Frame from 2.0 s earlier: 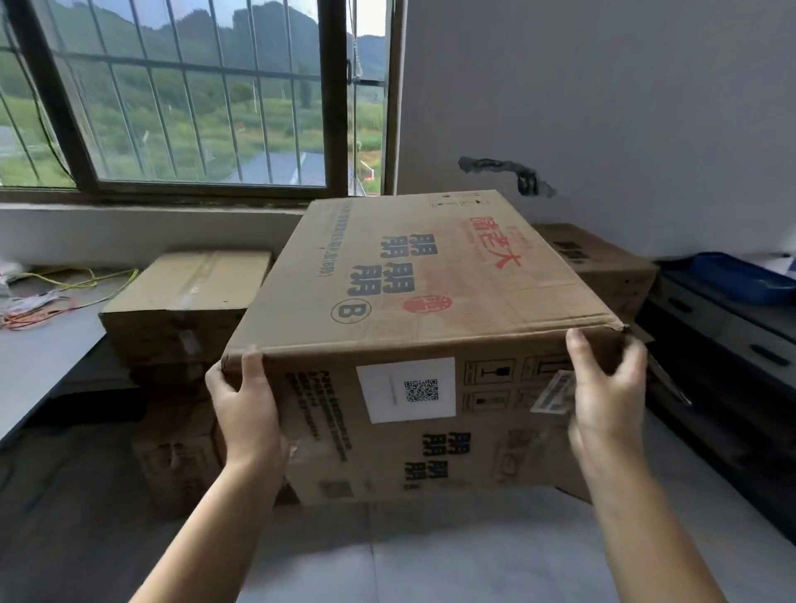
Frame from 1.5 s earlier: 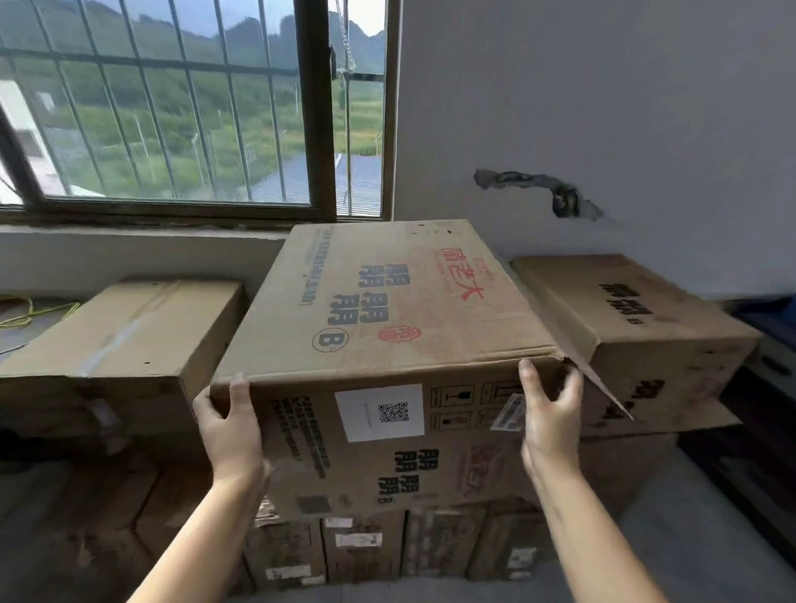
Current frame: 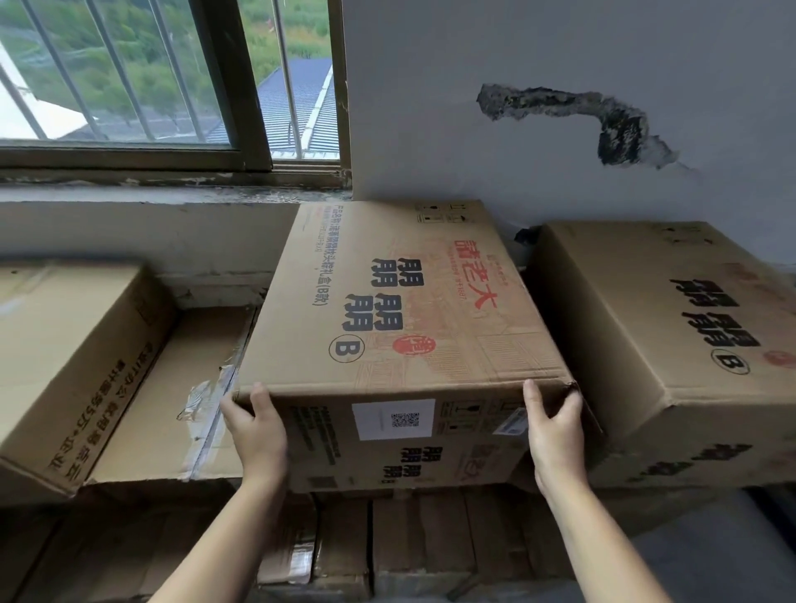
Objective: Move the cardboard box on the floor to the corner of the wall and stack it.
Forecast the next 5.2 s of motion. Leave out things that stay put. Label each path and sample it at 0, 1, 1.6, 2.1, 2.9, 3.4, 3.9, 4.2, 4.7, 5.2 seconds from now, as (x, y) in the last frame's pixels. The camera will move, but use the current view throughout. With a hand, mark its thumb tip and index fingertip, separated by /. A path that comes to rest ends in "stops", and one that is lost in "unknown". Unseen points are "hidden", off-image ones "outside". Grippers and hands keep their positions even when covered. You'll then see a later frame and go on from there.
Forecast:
left hand: (258, 384)/(257, 392) (249, 436)/(221, 413) outside outside unknown
right hand: (531, 381)/(555, 379) (540, 452)/(553, 424) outside outside unknown

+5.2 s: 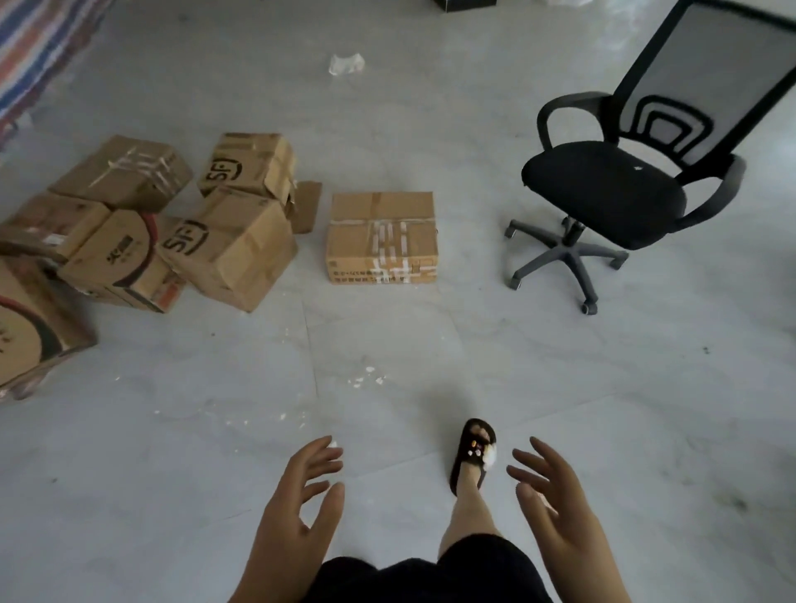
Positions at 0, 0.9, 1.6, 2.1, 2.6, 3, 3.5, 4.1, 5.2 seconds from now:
flat taped cardboard box: (382, 236) (382, 236) (382, 236) (379, 237) (380, 213) (390, 177) (384, 147) (476, 305) outside
left hand: (341, 493)/(340, 444) (429, 91)/(421, 83) (407, 148)/(399, 144) (419, 250)/(423, 264) (392, 230)/(392, 239) (391, 192)/(393, 202) (438, 142)/(436, 151) (701, 289)/(688, 306) unknown
right hand: (516, 492)/(516, 444) (507, 106)/(508, 95) (444, 102)/(437, 102) (421, 194)/(421, 191) (409, 167)/(406, 168) (400, 116)/(396, 117) (399, 51)/(391, 58) (431, 148)/(421, 164) unknown

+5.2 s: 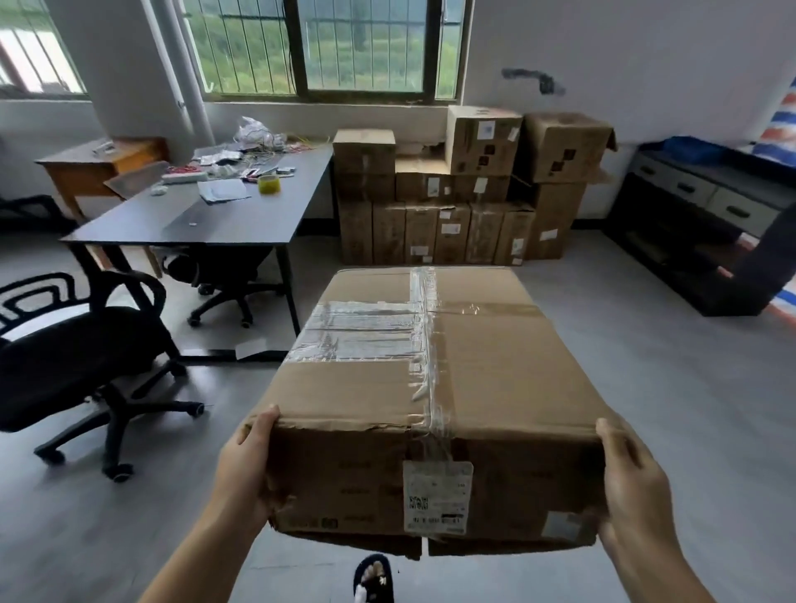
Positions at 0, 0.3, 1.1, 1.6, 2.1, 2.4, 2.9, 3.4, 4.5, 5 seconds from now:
flat taped cardboard box: (435, 404) (417, 278) (401, 153) (371, 117) (363, 102) (366, 101) (363, 105) (362, 104) (383, 105) hidden
left hand: (275, 400)/(281, 407) (308, 277)/(312, 286) (340, 162)/(344, 167) (323, 120)/(324, 126) (324, 102)/(325, 105) (331, 103)/(334, 106) (333, 109)/(334, 111) (333, 107)/(334, 111) (379, 141)/(387, 137) (405, 153)/(416, 150)
right hand: (609, 411)/(603, 408) (534, 281)/(537, 283) (464, 153)/(467, 154) (420, 119)/(423, 120) (403, 106)/(405, 107) (402, 103)/(405, 106) (394, 113)/(396, 115) (392, 110)/(395, 113) (386, 142)/(398, 143) (405, 152)/(419, 161)

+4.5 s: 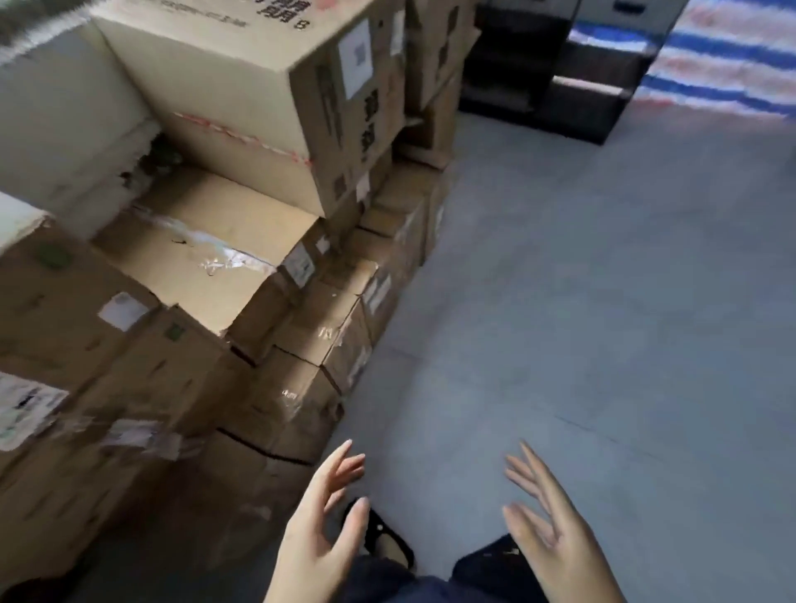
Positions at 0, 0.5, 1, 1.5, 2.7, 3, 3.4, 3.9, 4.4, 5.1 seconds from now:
left hand: (367, 511)/(364, 447) (775, 533)/(795, 476) outside outside unknown
right hand: (493, 523)/(513, 448) outside outside outside unknown

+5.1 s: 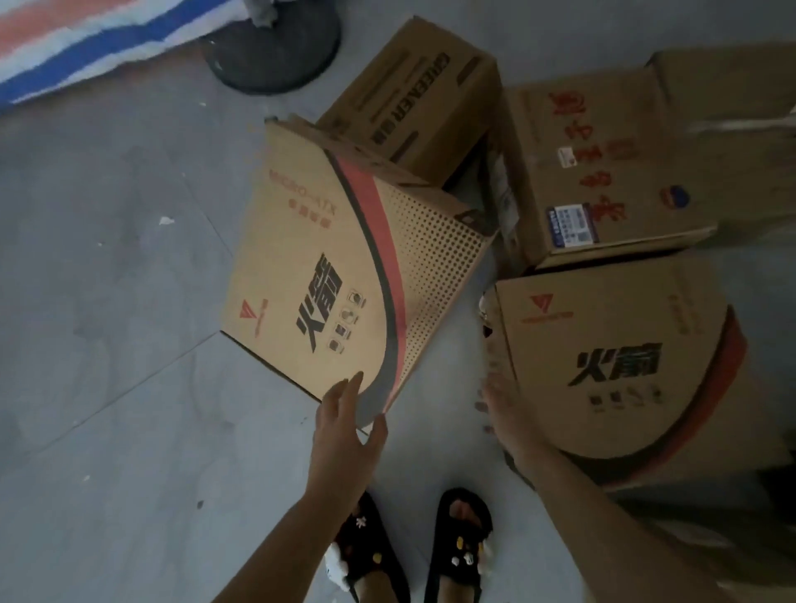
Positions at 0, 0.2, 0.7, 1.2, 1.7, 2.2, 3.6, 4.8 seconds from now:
narrow cardboard box with red and black swoosh: (348, 274) (348, 274) (351, 261) (303, 267) hidden hidden hidden hidden
left hand: (382, 415)/(358, 368) (388, 421)/(359, 367) (356, 395)/(307, 348) (143, 385)/(124, 310) unknown
right hand: (481, 377)/(477, 377) (441, 364)/(437, 365) (420, 352)/(408, 352) (408, 336)/(430, 291) unknown

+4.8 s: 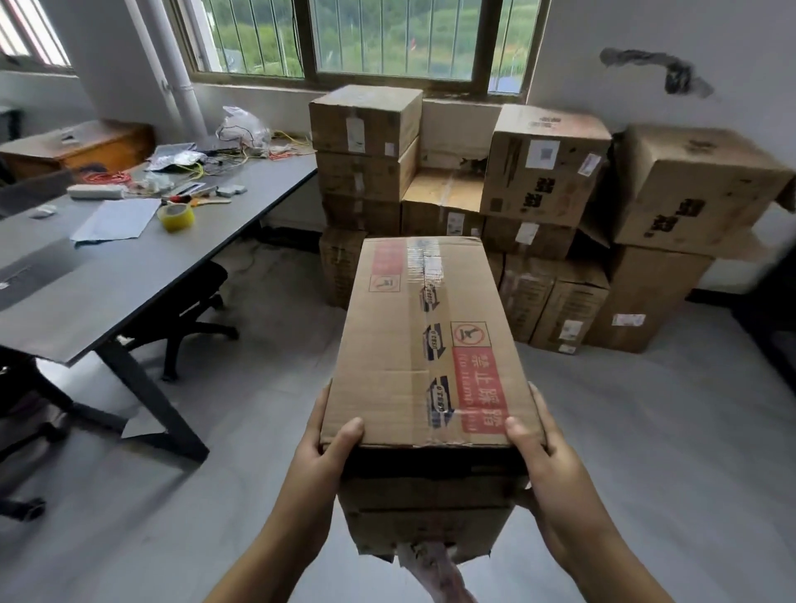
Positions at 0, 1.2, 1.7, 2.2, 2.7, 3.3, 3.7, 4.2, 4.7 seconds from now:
narrow cardboard box with red and black swoosh: (429, 373) (445, 137) (460, 150) (472, 138) (472, 138) (473, 141) (473, 141) (473, 141) hidden
left hand: (372, 418)/(344, 377) (414, 119)/(412, 106) (438, 128)/(434, 122) (454, 120)/(455, 113) (456, 119)/(454, 117) (428, 131)/(429, 128) (415, 166)/(423, 152) (401, 172)/(416, 169) (376, 211)/(389, 212)
right hand: (508, 412)/(518, 381) (464, 118)/(470, 112) (477, 127)/(484, 126) (479, 123)/(483, 117) (483, 123)/(487, 115) (464, 143)/(471, 137) (452, 193)/(463, 180) (405, 199)/(422, 195) (339, 247)/(349, 247)

